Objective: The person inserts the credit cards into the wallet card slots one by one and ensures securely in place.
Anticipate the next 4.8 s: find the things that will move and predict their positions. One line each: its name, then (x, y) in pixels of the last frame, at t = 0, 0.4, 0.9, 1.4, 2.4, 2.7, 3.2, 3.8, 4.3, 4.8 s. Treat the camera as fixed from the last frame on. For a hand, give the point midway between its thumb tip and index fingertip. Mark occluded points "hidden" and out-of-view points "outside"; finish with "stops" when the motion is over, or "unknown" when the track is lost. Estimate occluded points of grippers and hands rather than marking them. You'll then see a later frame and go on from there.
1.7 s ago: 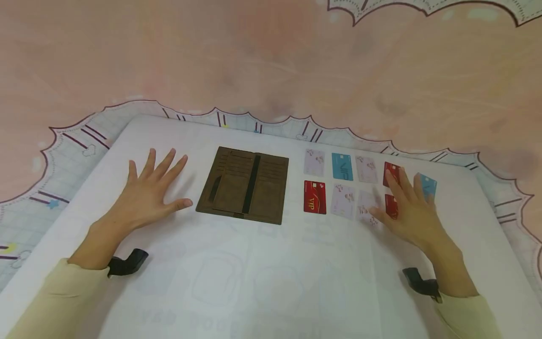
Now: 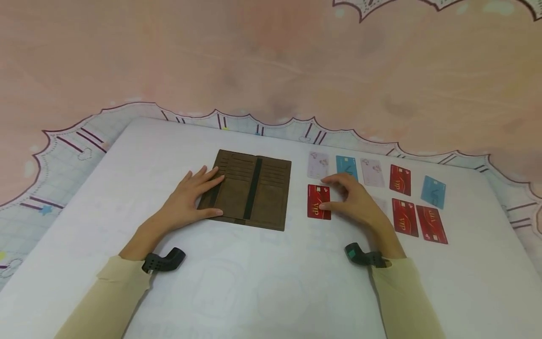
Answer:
red VIP card: (318, 202) (318, 202) (320, 200) (320, 197) (294, 167) (284, 162) (262, 157) (254, 157) (251, 159) (247, 164)
right hand: (316, 194) (313, 196) (313, 195) (313, 189) (296, 153) (288, 148) (266, 145) (260, 148) (258, 151) (254, 156)

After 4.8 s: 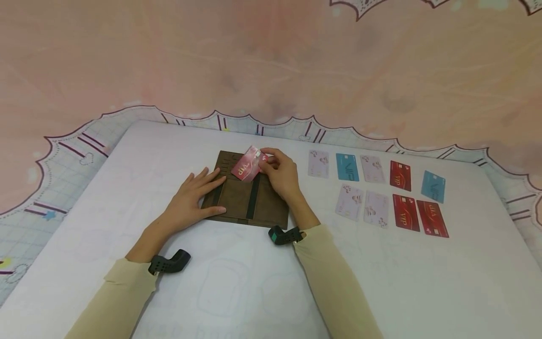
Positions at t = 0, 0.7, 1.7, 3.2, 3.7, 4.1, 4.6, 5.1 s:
red VIP card: (248, 164) (244, 167) (242, 172) (239, 178) stops
right hand: (255, 156) (247, 158) (243, 164) (239, 176) stops

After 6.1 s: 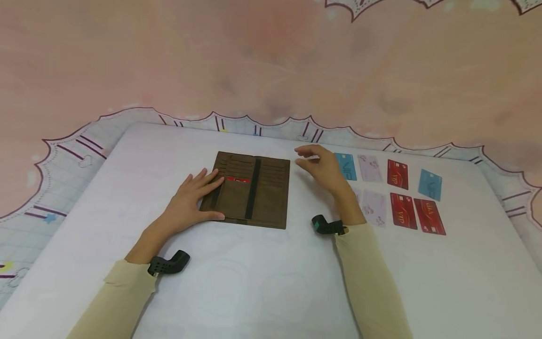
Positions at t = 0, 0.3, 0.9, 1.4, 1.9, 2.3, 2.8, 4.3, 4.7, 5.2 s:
pale lilac floral card: (316, 163) (316, 163) (316, 163) (317, 162) (319, 162) (320, 159) (317, 159) (263, 153) (254, 154) (250, 155)
right hand: (292, 156) (309, 154) (313, 158) (312, 160) (313, 160) (313, 158) (318, 151) (267, 142) (258, 145) (254, 147)

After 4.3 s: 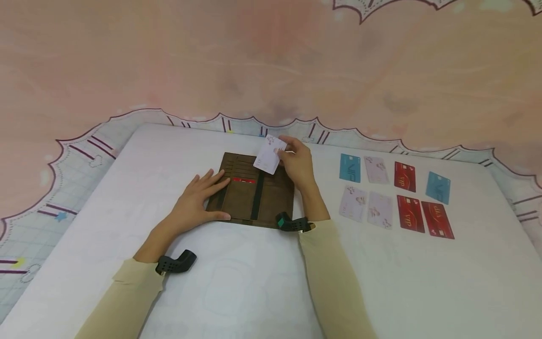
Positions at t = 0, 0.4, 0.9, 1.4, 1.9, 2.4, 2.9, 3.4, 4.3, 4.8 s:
pale lilac floral card: (269, 154) (261, 155) (256, 155) (253, 161) (251, 163) (250, 164) (248, 166) (247, 168) (244, 172) (244, 173)
right hand: (273, 143) (264, 146) (260, 148) (257, 151) (256, 154) (253, 155) (250, 158) (246, 161) (245, 169) (244, 170)

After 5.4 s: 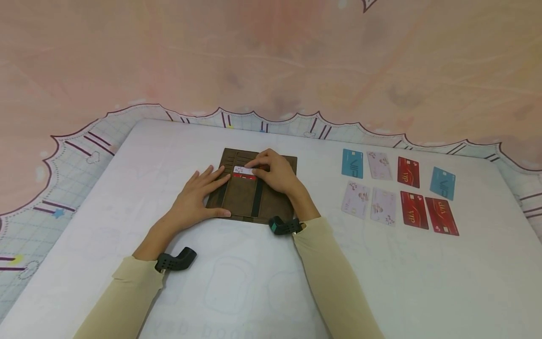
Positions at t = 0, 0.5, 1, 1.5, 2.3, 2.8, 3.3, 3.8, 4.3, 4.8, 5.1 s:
right hand: (244, 168) (245, 169) (246, 169) (246, 168) (315, 163) (359, 181) (358, 193) stops

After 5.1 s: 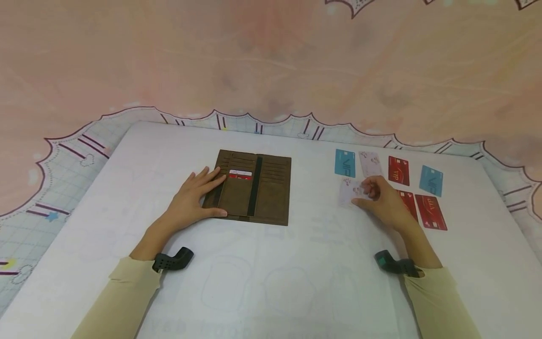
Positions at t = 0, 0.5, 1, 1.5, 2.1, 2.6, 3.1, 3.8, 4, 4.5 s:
pale lilac floral card: (351, 193) (349, 194) (346, 196) (344, 196) (345, 197) (345, 196) (348, 194) (323, 166) (303, 160) (268, 153)
right hand: (351, 193) (349, 191) (347, 196) (347, 195) (346, 194) (346, 193) (344, 189) (321, 159) (304, 152) (270, 145)

